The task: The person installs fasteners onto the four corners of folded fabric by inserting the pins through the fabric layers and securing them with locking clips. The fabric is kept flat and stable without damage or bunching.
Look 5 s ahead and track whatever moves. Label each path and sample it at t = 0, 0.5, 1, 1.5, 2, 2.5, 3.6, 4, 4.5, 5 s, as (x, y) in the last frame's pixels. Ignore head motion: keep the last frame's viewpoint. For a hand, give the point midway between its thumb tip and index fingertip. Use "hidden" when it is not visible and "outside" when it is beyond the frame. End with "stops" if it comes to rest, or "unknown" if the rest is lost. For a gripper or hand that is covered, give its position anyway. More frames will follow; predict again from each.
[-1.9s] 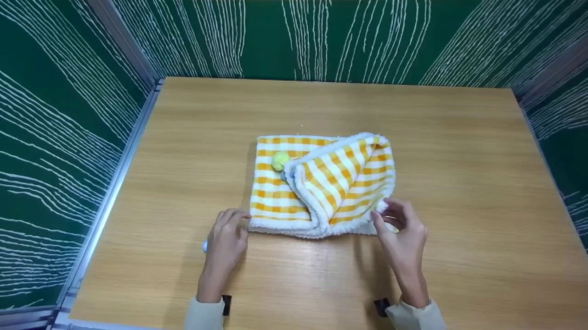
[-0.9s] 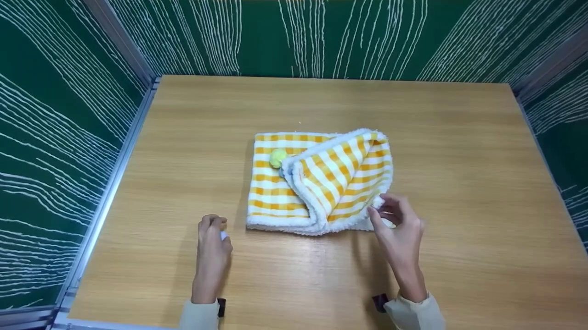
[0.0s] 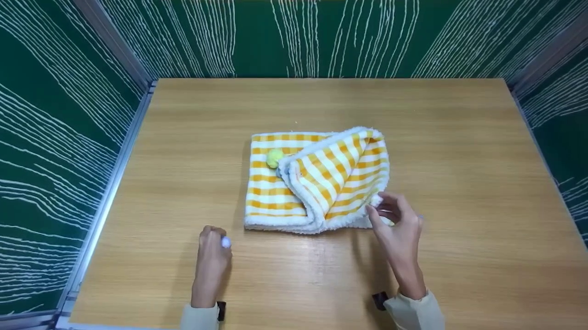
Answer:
light blue round locking clip: (226, 242) (229, 240) (237, 229) (251, 221) (271, 215) (293, 206) (341, 198) (352, 199) (355, 200) (356, 201)
left hand: (239, 239) (243, 237) (254, 226) (267, 217) (288, 212) (311, 204) (361, 200) (371, 199) (374, 199) (376, 200)

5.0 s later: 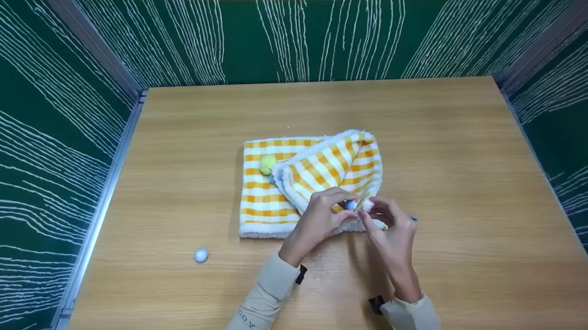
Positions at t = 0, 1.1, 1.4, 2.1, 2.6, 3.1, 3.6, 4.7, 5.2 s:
light blue round locking clip: (350, 205) (340, 202) (308, 182) hidden hidden hidden hidden hidden hidden
left hand: (370, 203) (361, 196) (332, 178) (310, 174) (339, 189) (383, 229) (392, 241) stops
right hand: (377, 205) (373, 205) (374, 207) (379, 209) (385, 208) (404, 210) (412, 215) (420, 216) (419, 229)

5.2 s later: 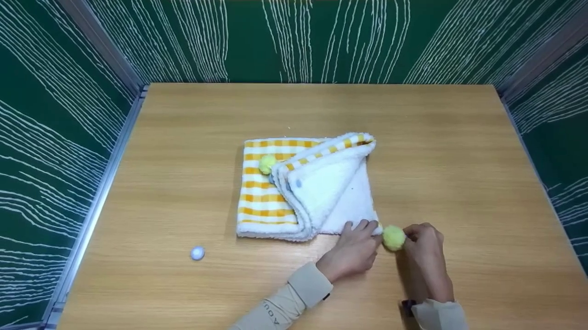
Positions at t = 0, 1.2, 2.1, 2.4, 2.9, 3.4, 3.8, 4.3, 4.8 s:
small blue fastener pin: hidden (406, 235) (407, 227) (403, 224) (391, 216) (378, 209) (366, 205) (364, 203) hidden
left hand: (388, 244) (387, 231) (382, 218) (378, 214) (374, 206) (369, 200) stops
right hand: (417, 234) (416, 230) (416, 223) (411, 220) (400, 213) (387, 206) (377, 202) (375, 200) (372, 198)

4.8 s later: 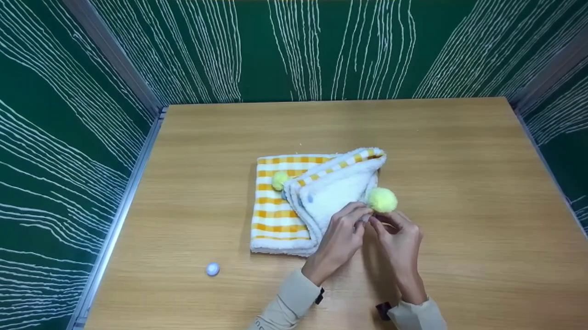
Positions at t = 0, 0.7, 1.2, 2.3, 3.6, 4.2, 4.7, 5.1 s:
light blue round locking clip: (212, 270) (212, 270) (212, 270) (212, 270) (212, 270) (213, 268) (217, 264) (223, 259)
left hand: (379, 212) (381, 218) (371, 219) (315, 225) (234, 257) (229, 264) (236, 259) (240, 255)

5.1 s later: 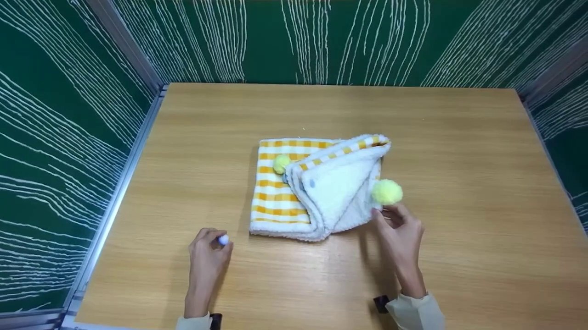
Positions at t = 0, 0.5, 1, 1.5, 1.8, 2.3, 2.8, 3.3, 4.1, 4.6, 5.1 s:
light blue round locking clip: (223, 239) (236, 229) (265, 217) (312, 205) (330, 202) (343, 200) (352, 198) (360, 200) (362, 203) (345, 189) hidden
left hand: (240, 236) (253, 226) (282, 215) (328, 204) (346, 202) (361, 202) (367, 200) (376, 201) (379, 204) (362, 187) (331, 180)
right hand: (388, 207) (389, 207) (390, 206) (390, 206) (392, 207) (391, 208) (390, 208) (388, 207) (384, 205) (366, 191) (338, 187)

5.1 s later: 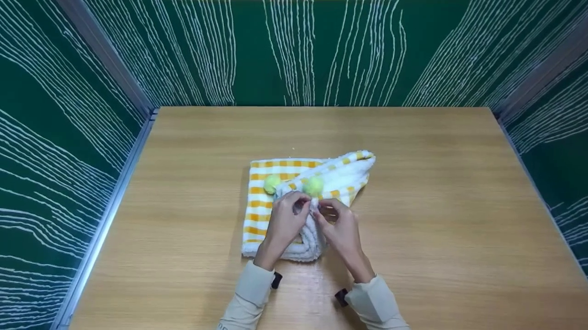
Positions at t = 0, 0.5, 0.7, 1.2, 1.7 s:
yellow and white checked fabric with pom-poms: (304, 202) (302, 202) (301, 202) (298, 203) (314, 212)
left hand: (321, 199) (295, 189) (301, 192) (330, 200) (391, 259)
right hand: (328, 206) (320, 200) (320, 202) (342, 204) (393, 249)

